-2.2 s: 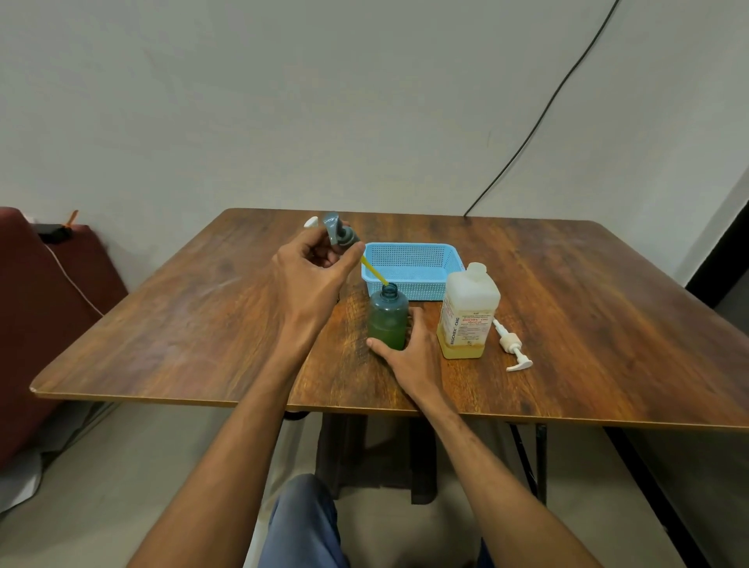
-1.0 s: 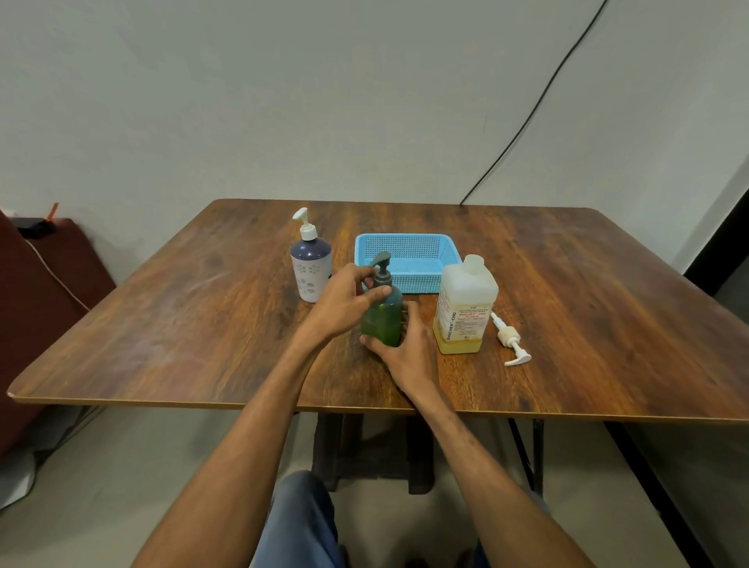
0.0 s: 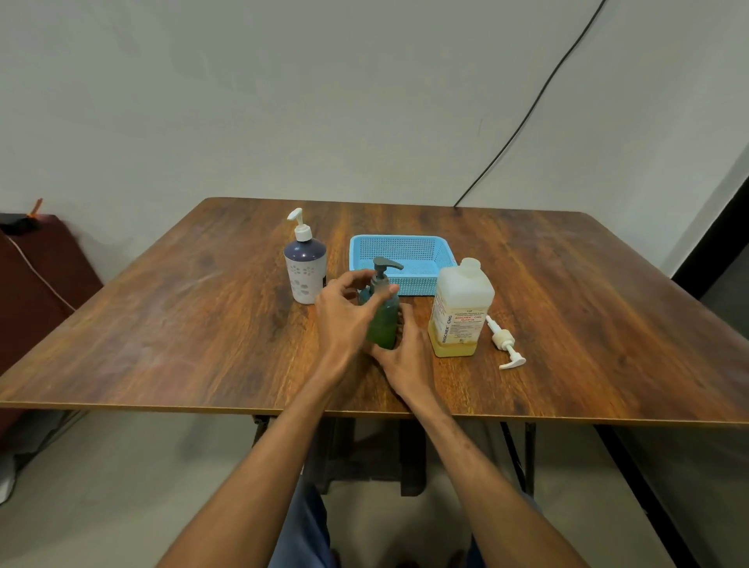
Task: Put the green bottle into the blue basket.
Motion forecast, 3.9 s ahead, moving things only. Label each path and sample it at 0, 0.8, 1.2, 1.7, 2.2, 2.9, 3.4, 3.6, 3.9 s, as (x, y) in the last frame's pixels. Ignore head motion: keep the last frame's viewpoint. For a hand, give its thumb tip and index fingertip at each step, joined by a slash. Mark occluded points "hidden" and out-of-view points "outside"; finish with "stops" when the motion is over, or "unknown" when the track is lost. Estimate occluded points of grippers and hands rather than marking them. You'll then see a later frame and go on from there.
green translucent bottle: (382, 321) (377, 320) (379, 320) (381, 319) (376, 317) (361, 261) (380, 238) (382, 250) (381, 254)
dark green pump head: (380, 274) (377, 272) (378, 272) (378, 273) (377, 273) (359, 217) (379, 197) (383, 213) (382, 222)
left hand: (391, 284)/(377, 270) (380, 288)/(387, 270) (386, 287)/(377, 268) (388, 288)/(375, 268) (393, 329)/(366, 281) (376, 268)/(346, 235) (395, 241)/(366, 216) (397, 256)/(370, 232) (397, 263)/(371, 239)
right hand: (358, 338)/(389, 301) (358, 338)/(387, 301) (358, 338)/(388, 300) (360, 338)/(388, 300) (363, 348)/(385, 308) (385, 342)/(390, 303) stops

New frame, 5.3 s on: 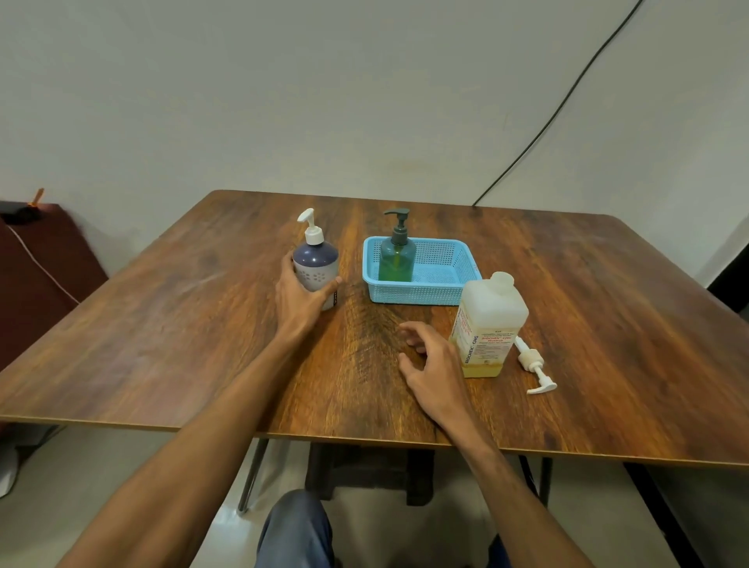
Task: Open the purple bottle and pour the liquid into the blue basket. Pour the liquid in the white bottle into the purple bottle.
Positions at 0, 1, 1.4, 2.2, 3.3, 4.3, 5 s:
purple bottle with white label: (316, 274) (386, 335) stops
white pump head with tube: (312, 232) (388, 290) (392, 290) (395, 286) (280, 218) (309, 341) (308, 344)
left hand: (342, 279)/(298, 251) (417, 358)/(376, 305) (389, 295)/(398, 272) (402, 300)/(390, 281) (298, 226)/(270, 211) (325, 339)/(323, 322) (408, 357)/(355, 289)
right hand: (400, 355)/(400, 324) (371, 366)/(400, 307) (370, 362)/(401, 306) (373, 361)/(404, 307) (373, 363)/(404, 309) (373, 364)/(404, 311) (456, 358)/(490, 337)

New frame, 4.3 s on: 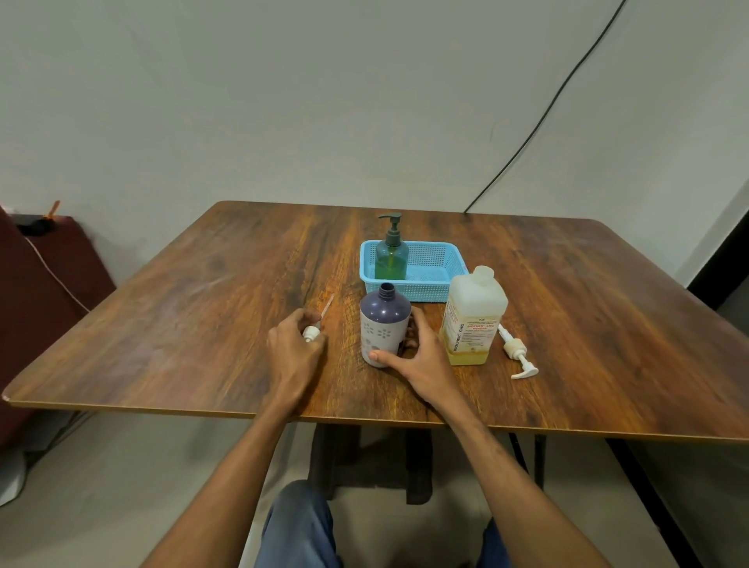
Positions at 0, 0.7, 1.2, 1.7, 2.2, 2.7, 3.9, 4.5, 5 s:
purple bottle with white label: (384, 327) (385, 324) (395, 314) (387, 307) stops
white rectangular labeled bottle: (473, 317) (473, 317) (473, 312) (459, 287) (453, 277) (457, 270) (458, 265) stops
left hand: (325, 332)/(323, 316) (401, 343)/(352, 283) (422, 328)/(380, 288) (413, 319)/(371, 282) stops
right hand: (369, 352)/(397, 304) (443, 342)/(472, 322) (440, 326)/(485, 292) (445, 318)/(466, 262) (457, 301)/(452, 247) (461, 293)/(450, 237) (456, 292)/(446, 233) stops

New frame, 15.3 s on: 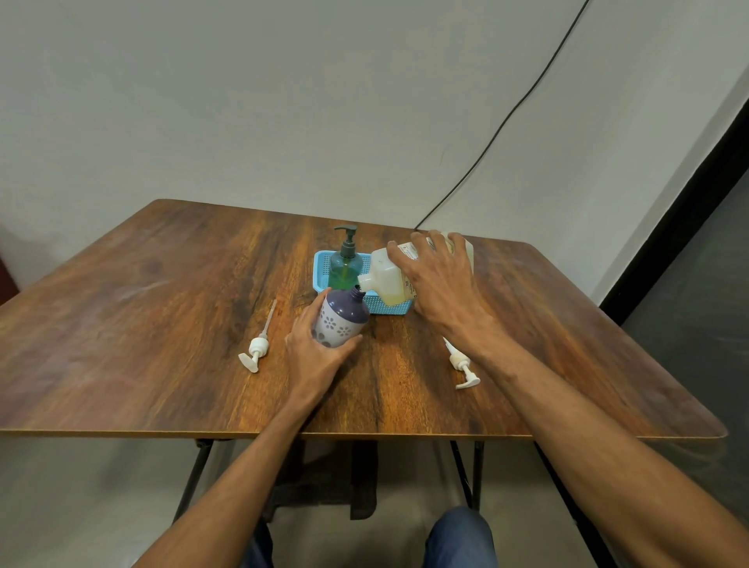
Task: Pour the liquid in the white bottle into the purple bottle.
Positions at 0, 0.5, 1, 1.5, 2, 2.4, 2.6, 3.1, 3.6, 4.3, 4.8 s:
white rectangular labeled bottle: (413, 268) (413, 267) (412, 265) (412, 264) (411, 263) (411, 259) (411, 258) (410, 257) (411, 259) (404, 295) (403, 317)
right hand: (416, 299)/(397, 245) (418, 302)/(398, 245) (419, 294)/(397, 243) (419, 291)/(398, 243) (422, 283)/(396, 242) (419, 282)/(395, 241) (417, 280)/(394, 239) (416, 278)/(393, 239) (418, 281)/(394, 238) (398, 327)/(408, 274) (379, 336)/(408, 295)

